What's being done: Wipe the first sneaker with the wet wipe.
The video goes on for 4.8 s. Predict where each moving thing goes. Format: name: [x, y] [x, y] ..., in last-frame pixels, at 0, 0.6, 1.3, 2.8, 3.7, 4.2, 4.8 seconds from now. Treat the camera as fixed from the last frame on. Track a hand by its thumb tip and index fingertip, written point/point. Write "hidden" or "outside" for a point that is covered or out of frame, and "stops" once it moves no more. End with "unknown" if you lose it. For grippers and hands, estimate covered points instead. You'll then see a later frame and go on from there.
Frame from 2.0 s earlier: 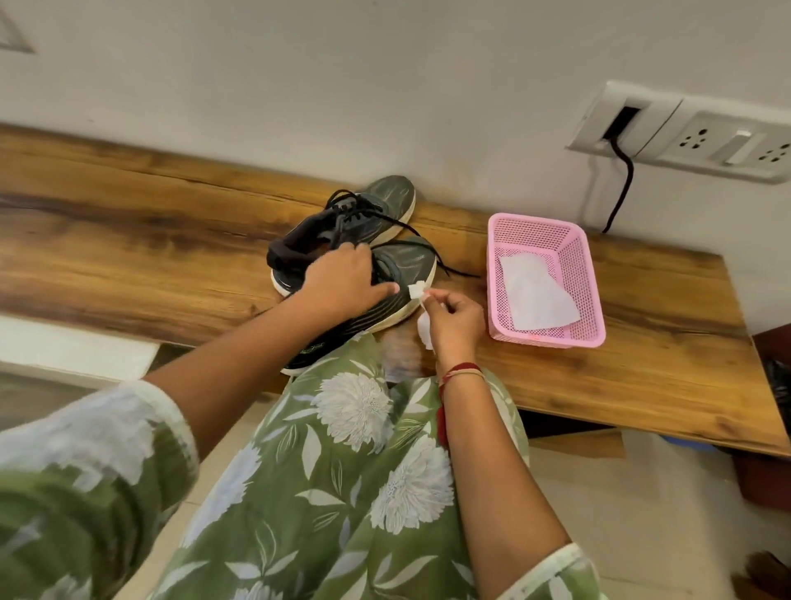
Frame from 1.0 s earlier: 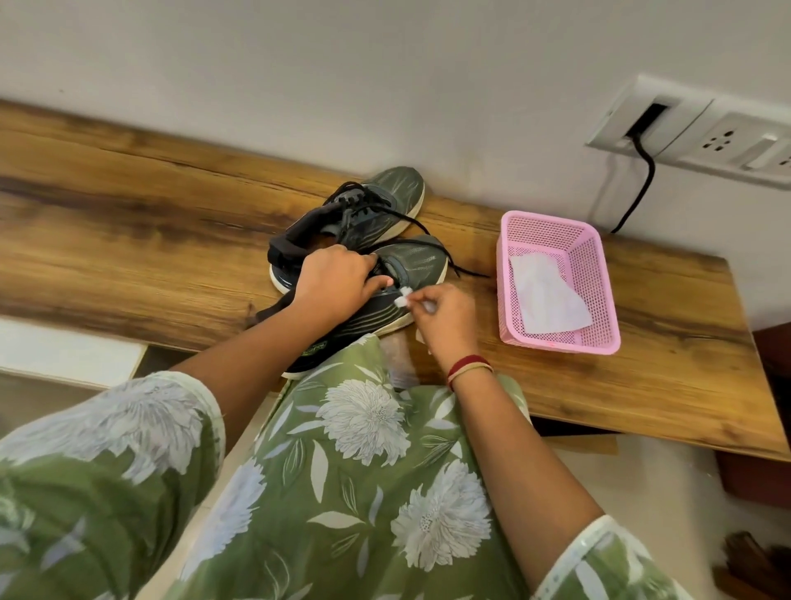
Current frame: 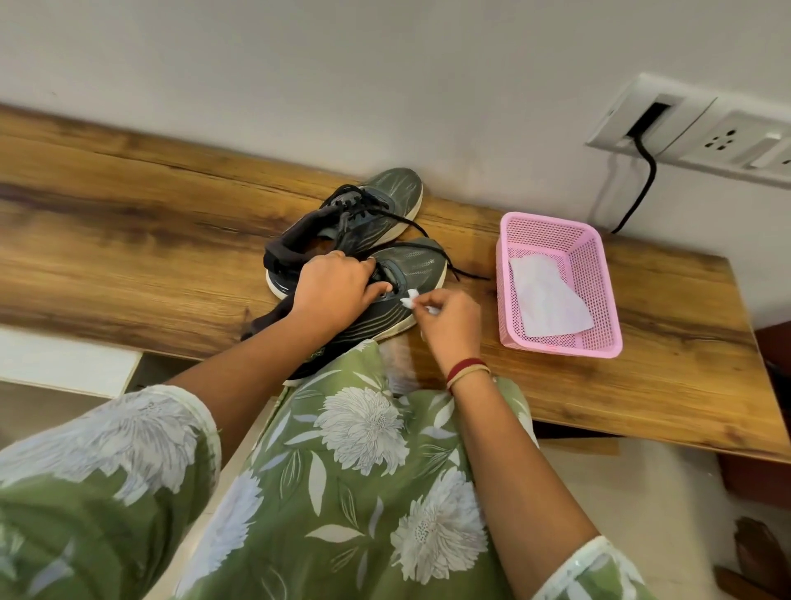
crumpled white wet wipe: [413, 301] [407, 309] [450, 290] [407, 312] [456, 311] [419, 310] [425, 301]
left hand: [391, 276]/[371, 247] [392, 276]/[371, 248] [392, 294]/[384, 256] [394, 313]/[380, 265] [395, 311]/[380, 265] stops
right hand: [414, 300]/[412, 297] [408, 312]/[404, 308] [454, 281]/[452, 276] [412, 308]/[409, 312] [472, 287]/[473, 285] [423, 315]/[417, 305] [437, 301]/[432, 299]

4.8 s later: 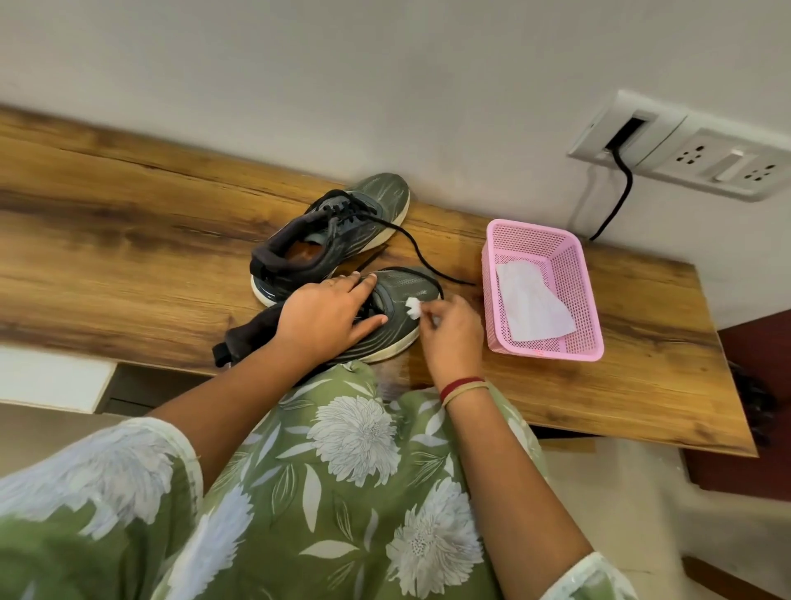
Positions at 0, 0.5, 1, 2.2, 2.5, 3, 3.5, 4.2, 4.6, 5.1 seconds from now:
crumpled white wet wipe: [414, 308] [430, 316] [405, 295] [423, 278] [408, 297] [415, 287] [422, 300] [449, 309] [407, 281] [399, 287]
right hand: [426, 308]/[421, 305] [454, 304]/[446, 296] [428, 316]/[412, 282] [423, 303]/[421, 299] [411, 324]/[401, 315] [395, 328]/[403, 293] [410, 341]/[400, 327] [470, 297]/[470, 285] [396, 314]/[394, 276] [402, 327]/[381, 286]

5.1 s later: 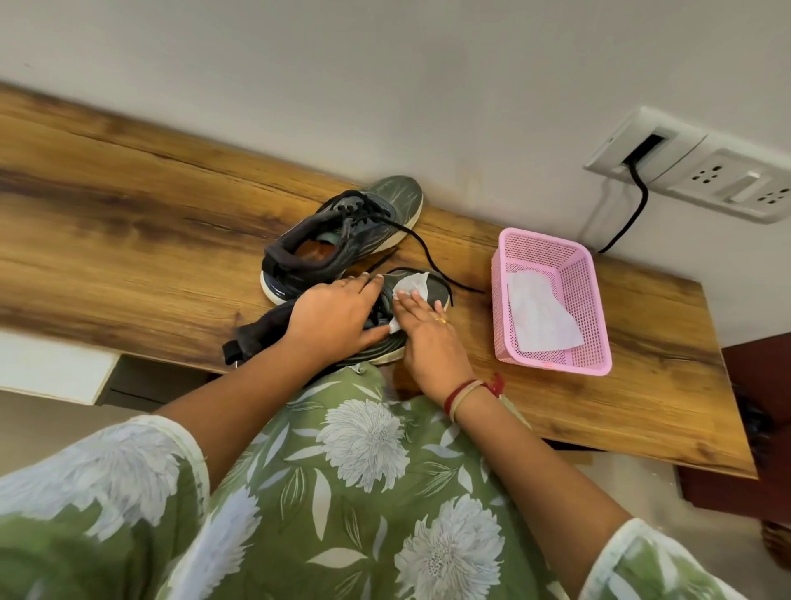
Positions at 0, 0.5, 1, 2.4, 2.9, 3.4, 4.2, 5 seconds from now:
crumpled white wet wipe: [410, 291] [414, 308] [419, 293] [443, 286] [448, 300] [433, 293] [437, 292] [434, 319]
left hand: [393, 320]/[377, 267] [395, 322]/[377, 266] [387, 327]/[370, 263] [387, 324]/[370, 263] [387, 323]/[369, 265] [392, 323]/[373, 265] [394, 323]/[382, 294] [392, 324]/[381, 295]
right hand: [411, 331]/[392, 289] [423, 345]/[398, 316] [424, 326]/[409, 296] [435, 317]/[439, 274] [422, 332]/[434, 293] [430, 305]/[428, 288] [429, 304]/[431, 305] [447, 292]/[441, 292]

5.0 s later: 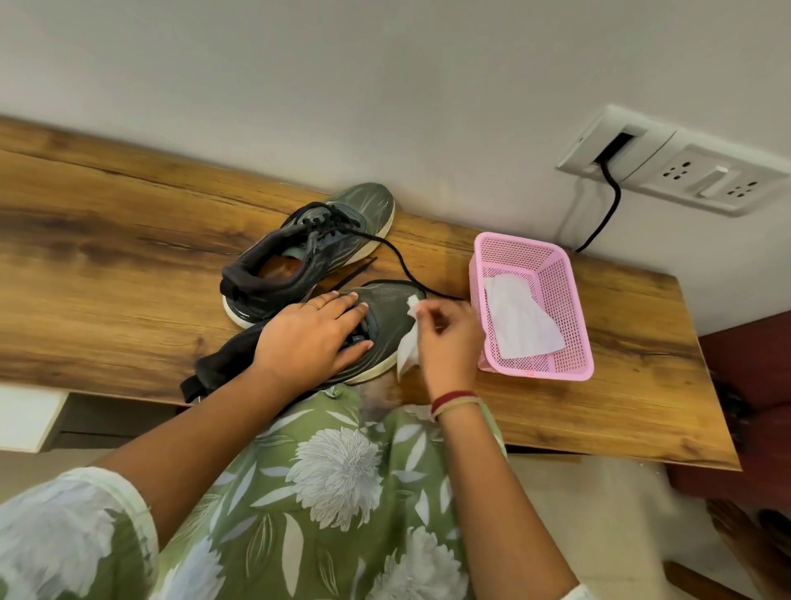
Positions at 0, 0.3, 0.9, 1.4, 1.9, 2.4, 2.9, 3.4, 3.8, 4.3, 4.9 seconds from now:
crumpled white wet wipe: [410, 334] [400, 311] [413, 301] [405, 292] [405, 291] [403, 286] [379, 292] [379, 285] [381, 283] [424, 301] [427, 297]
right hand: [422, 305]/[416, 305] [404, 313]/[400, 312] [411, 310]/[407, 307] [400, 291]/[397, 290] [405, 295]/[405, 296] [398, 292]/[396, 293] [384, 296]/[379, 299] [377, 293]/[374, 295] [386, 287]/[384, 286] [366, 293]/[362, 294] [372, 293]/[370, 295]

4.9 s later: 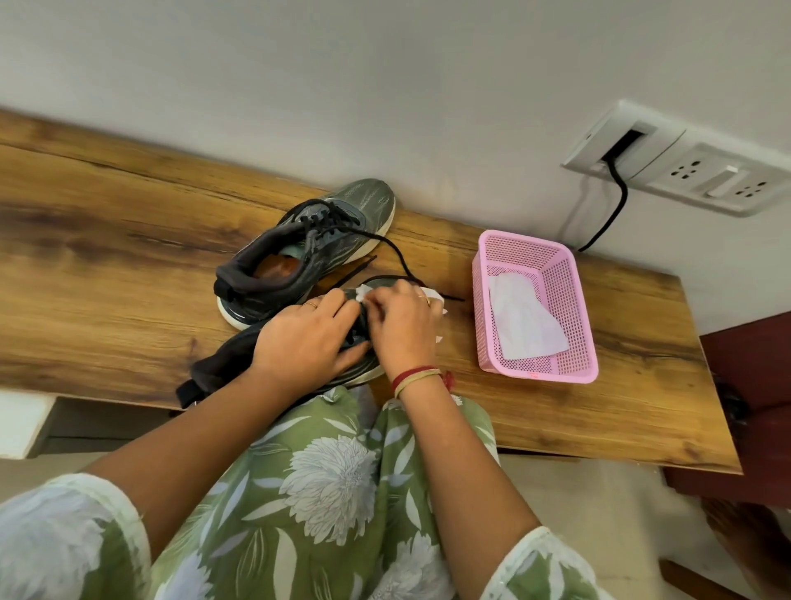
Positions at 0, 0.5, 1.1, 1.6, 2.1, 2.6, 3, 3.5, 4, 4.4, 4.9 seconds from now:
dark gray sneaker with white sole: [313, 349] [311, 351] [313, 350] [314, 347] [312, 348] [313, 347] [314, 347] [315, 343] [312, 345] [292, 341] outside
crumpled white wet wipe: [428, 298] [398, 278] [416, 277] [424, 309] [419, 322] [409, 319] [409, 293] [443, 330] [454, 363] [477, 397] outside
left hand: [369, 338]/[342, 318] [367, 343]/[341, 321] [369, 337]/[361, 298] [366, 337]/[358, 304] [365, 337]/[361, 302] [366, 337]/[361, 303] [366, 339]/[359, 304] [335, 354]/[312, 307] [340, 334]/[324, 301] [326, 318]/[322, 287] outside
right hand: [371, 294]/[369, 295] [408, 281]/[406, 279] [424, 279]/[418, 278] [425, 287]/[420, 290] [420, 292]/[417, 296] [402, 289]/[399, 293] [401, 291]/[405, 278] [465, 310]/[472, 302] [475, 340]/[483, 336] [491, 338]/[474, 329] unknown

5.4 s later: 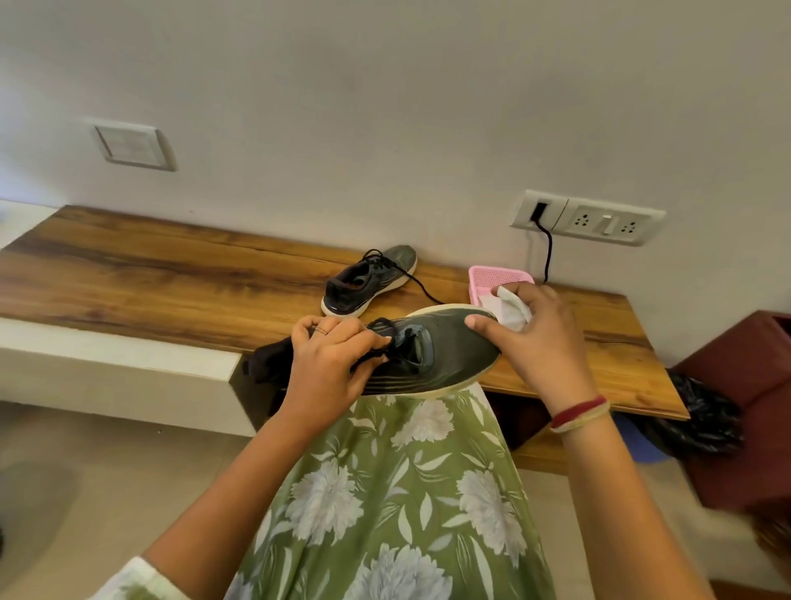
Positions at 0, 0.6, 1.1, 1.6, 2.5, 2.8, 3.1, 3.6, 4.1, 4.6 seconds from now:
dark gray sneaker with white sole: [381, 356] [403, 363] [416, 334] [429, 324] [428, 286] [424, 286] [405, 263] [405, 260] [402, 285] [409, 276]
crumpled white wet wipe: [508, 308] [506, 311] [467, 293] [437, 282] [451, 238] [447, 242] [494, 221] [454, 229] [448, 272] [482, 245]
left hand: [381, 352]/[381, 343] [392, 336]/[399, 328] [407, 309]/[415, 299] [416, 293]/[426, 284] [468, 273]/[432, 275] [455, 276]/[427, 280] [425, 233]/[402, 256] [441, 230]/[415, 250] [439, 258]/[434, 266] [469, 236]/[451, 255]
right hand: [469, 313]/[495, 285] [462, 321]/[486, 328] [430, 308]/[446, 290] [419, 296]/[447, 290] [434, 252]/[456, 252] [430, 255]/[452, 255] [478, 177]/[447, 199] [455, 239]/[444, 236] [439, 285]/[433, 254] [482, 257]/[487, 230]

